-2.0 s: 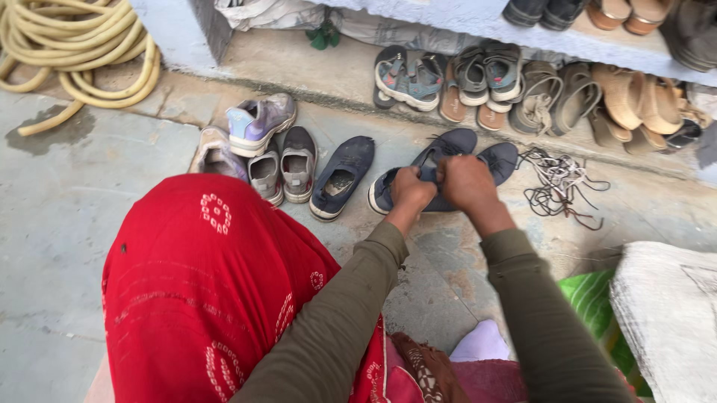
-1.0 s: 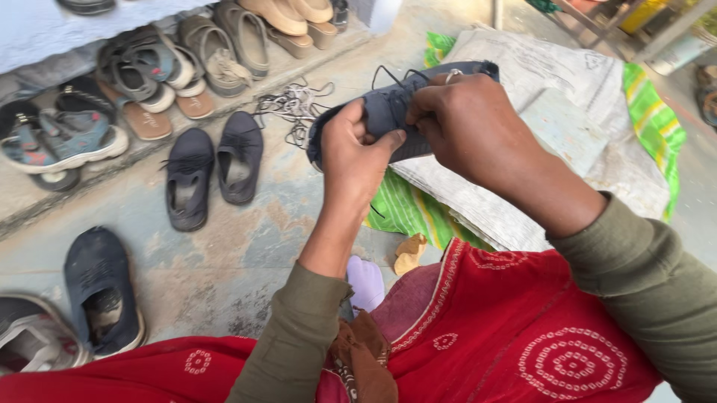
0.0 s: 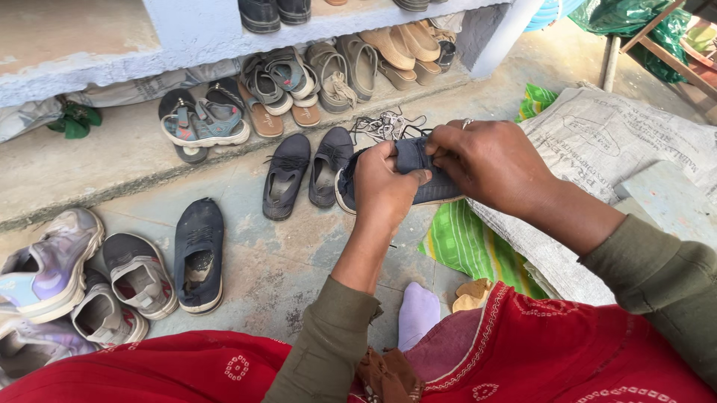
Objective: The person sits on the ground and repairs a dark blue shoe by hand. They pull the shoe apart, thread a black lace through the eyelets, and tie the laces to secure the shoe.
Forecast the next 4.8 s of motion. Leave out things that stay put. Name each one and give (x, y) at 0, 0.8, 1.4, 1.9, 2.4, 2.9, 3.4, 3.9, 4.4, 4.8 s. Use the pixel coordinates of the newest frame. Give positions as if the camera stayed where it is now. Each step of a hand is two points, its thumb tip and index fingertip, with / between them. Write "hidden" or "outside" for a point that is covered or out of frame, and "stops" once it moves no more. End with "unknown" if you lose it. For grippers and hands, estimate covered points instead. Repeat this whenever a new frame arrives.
dark blue sneaker with white sole: (412, 174) (382, 176) (382, 182) (383, 185) (344, 157) (140, 66) (136, 173) (144, 182) (143, 183) (129, 184)
black shoelace: (423, 139) (395, 150) (392, 152) (394, 156) (351, 119) (180, 32) (162, 149) (158, 161) (148, 166) (144, 164)
left hand: (429, 174)/(420, 156) (395, 173)/(369, 134) (389, 175)/(360, 140) (391, 178)/(375, 152) (347, 146)/(324, 113) (165, 58)/(148, 16) (159, 172)/(137, 135) (164, 167)/(135, 130) (155, 168)/(124, 137) (146, 166)/(116, 131)
right hand: (442, 162)/(440, 151) (413, 171)/(405, 160) (411, 165)/(406, 160) (410, 171)/(408, 169) (367, 146)/(365, 132) (193, 60)/(199, 56) (174, 160)/(174, 156) (174, 160)/(164, 156) (159, 164)/(155, 162) (155, 163)/(157, 159)

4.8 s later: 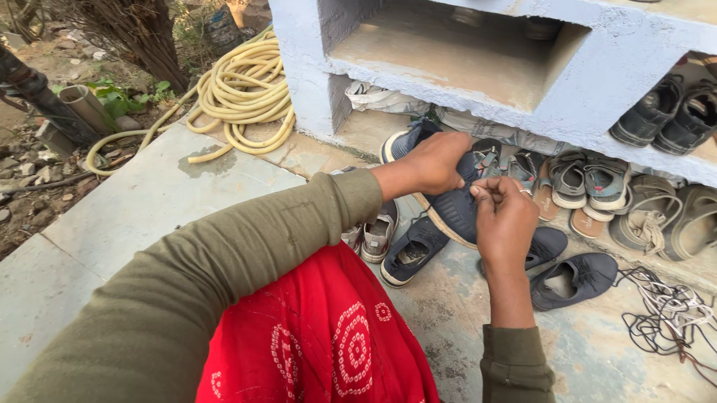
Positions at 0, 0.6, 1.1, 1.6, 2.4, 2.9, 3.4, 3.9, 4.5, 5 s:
dark blue sneaker with white sole: (446, 188) (429, 177) (398, 171) (384, 163) (401, 190) (426, 185) (447, 180) (472, 190) (472, 201) (470, 198)
black shoelace: (470, 185) (450, 173) (420, 167) (404, 170) (413, 182) (449, 176) (511, 195) (477, 189) (482, 189) (483, 189)
left hand: (460, 184)/(464, 152) (438, 165)/(440, 142) (413, 158)/(412, 133) (400, 144)/(400, 132) (421, 174)/(411, 168) (417, 168)/(404, 172) (427, 164)/(426, 154) (467, 163)/(460, 164) (473, 178)/(478, 154) (465, 179)/(483, 157)
right hand: (477, 188)/(481, 187) (452, 180)/(455, 180) (419, 173)/(424, 176) (405, 181)/(411, 178) (421, 192)/(416, 190) (521, 162)/(523, 163) (592, 158)/(601, 153) (494, 180)/(493, 174) (497, 182)/(497, 175) (496, 182)/(499, 174)

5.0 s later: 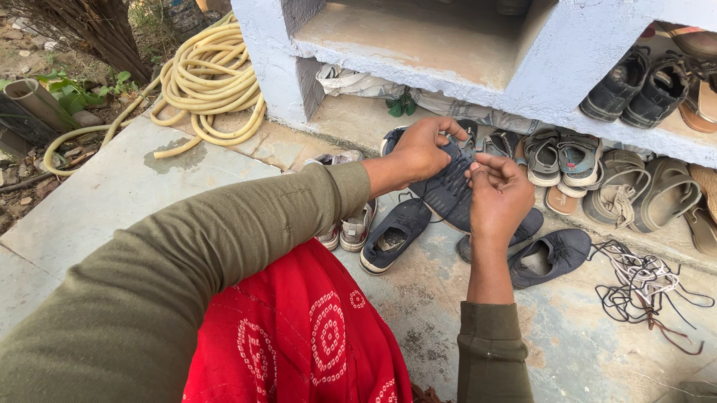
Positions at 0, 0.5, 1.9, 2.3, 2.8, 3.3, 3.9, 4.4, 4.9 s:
dark blue sneaker with white sole: (450, 181) (445, 189) (432, 189) (440, 185) (442, 183) (444, 179) (443, 189) (452, 204) (456, 218)
black shoelace: (463, 171) (452, 171) (445, 178) (454, 172) (452, 170) (455, 170) (465, 175) (464, 177) (469, 185)
left hand: (445, 162)/(463, 140) (454, 172)/(452, 146) (435, 158)/(429, 139) (449, 162)/(440, 163) (448, 160)/(441, 149) (452, 159)/(449, 149) (462, 176)/(463, 163) (458, 170)/(454, 155) (450, 185)/(453, 169)
right hand: (475, 164)/(478, 156) (463, 167)/(464, 164) (451, 179)/(449, 178) (457, 177)/(461, 181) (457, 176)/(461, 179) (458, 176)/(469, 176) (473, 175)/(494, 166) (475, 174)/(474, 171) (490, 166)/(492, 166)

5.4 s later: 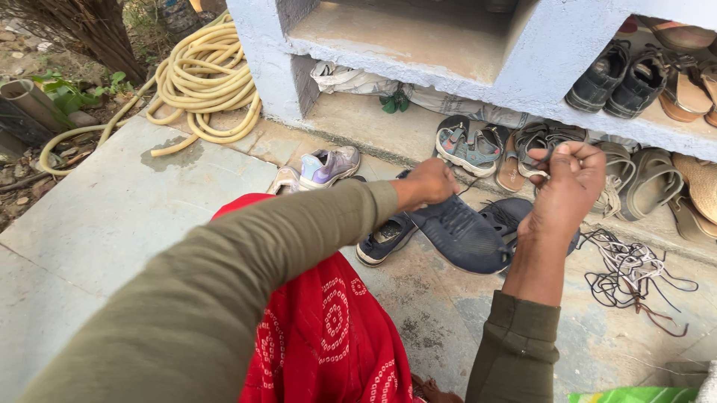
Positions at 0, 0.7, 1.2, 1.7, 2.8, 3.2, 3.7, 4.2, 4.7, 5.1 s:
dark blue sneaker with white sole: (459, 227) (448, 275) (439, 269) (446, 273) (436, 307) (441, 293) (442, 297) (442, 298) (443, 297) (447, 289)
black shoelace: (476, 182) (445, 272) (449, 263) (449, 259) (444, 274) (451, 274) (457, 276) stops
left hand: (450, 185)/(452, 190) (436, 248)/(438, 255) (439, 308)/(429, 300) (439, 256)/(433, 259) (429, 298)/(429, 297) (453, 249)/(446, 252) (448, 267)/(454, 255) (456, 285)/(450, 277) (436, 264)/(438, 256) (431, 257)/(427, 251)
right hand: (563, 142)/(567, 143) (465, 261)/(476, 257) (455, 253)/(466, 260) (455, 247)/(459, 253) (443, 260)/(444, 263) (454, 268)/(451, 272) (464, 269)/(465, 276) (462, 270)/(465, 278) (472, 272)/(470, 278) (481, 288)/(483, 292)

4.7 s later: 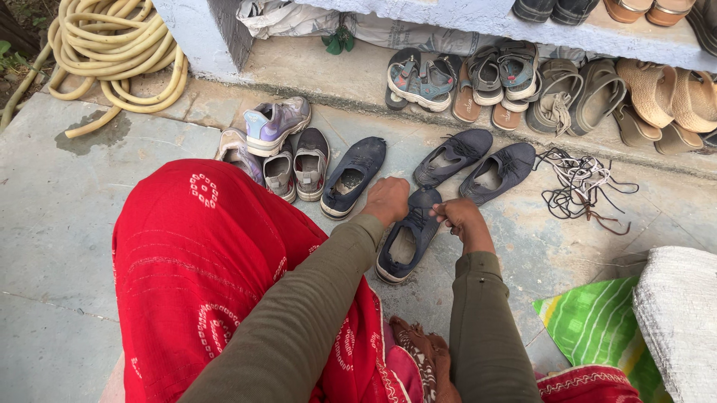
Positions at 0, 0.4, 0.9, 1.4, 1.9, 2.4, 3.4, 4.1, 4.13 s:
left hand: (399, 204)/(400, 196) (394, 198)/(389, 193) (409, 179)/(400, 182) (401, 214)/(395, 210) (397, 219)/(398, 212) (403, 219)/(404, 215) (389, 215)/(387, 207) (388, 210)/(387, 200) (388, 209)/(387, 201)
right hand: (435, 207)/(433, 213) (445, 221)/(447, 225) (425, 213)/(424, 220) (418, 221)/(418, 227) (437, 208)/(433, 211) (433, 202)/(433, 204) (417, 207)/(416, 207) (414, 217)/(421, 222) (414, 218)/(420, 222)

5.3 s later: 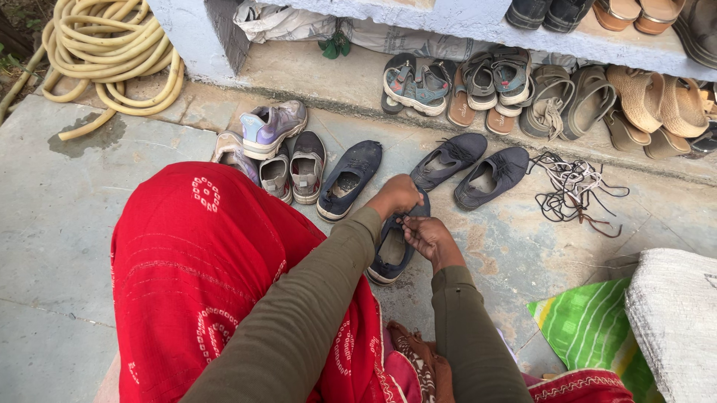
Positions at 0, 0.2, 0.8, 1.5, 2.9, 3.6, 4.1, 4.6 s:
left hand: (422, 198)/(417, 203) (419, 191)/(418, 195) (402, 215)/(405, 206) (399, 223)/(406, 206) (387, 213)/(382, 202) (393, 212)/(389, 210) (388, 204)/(377, 200) (388, 204)/(381, 197)
right hand: (407, 219)/(403, 220) (404, 219)/(400, 221) (405, 219)/(406, 223) (412, 216)/(413, 220) (404, 217)/(407, 222) (400, 222)/(401, 222) (392, 216)/(392, 224) (410, 205)/(409, 222)

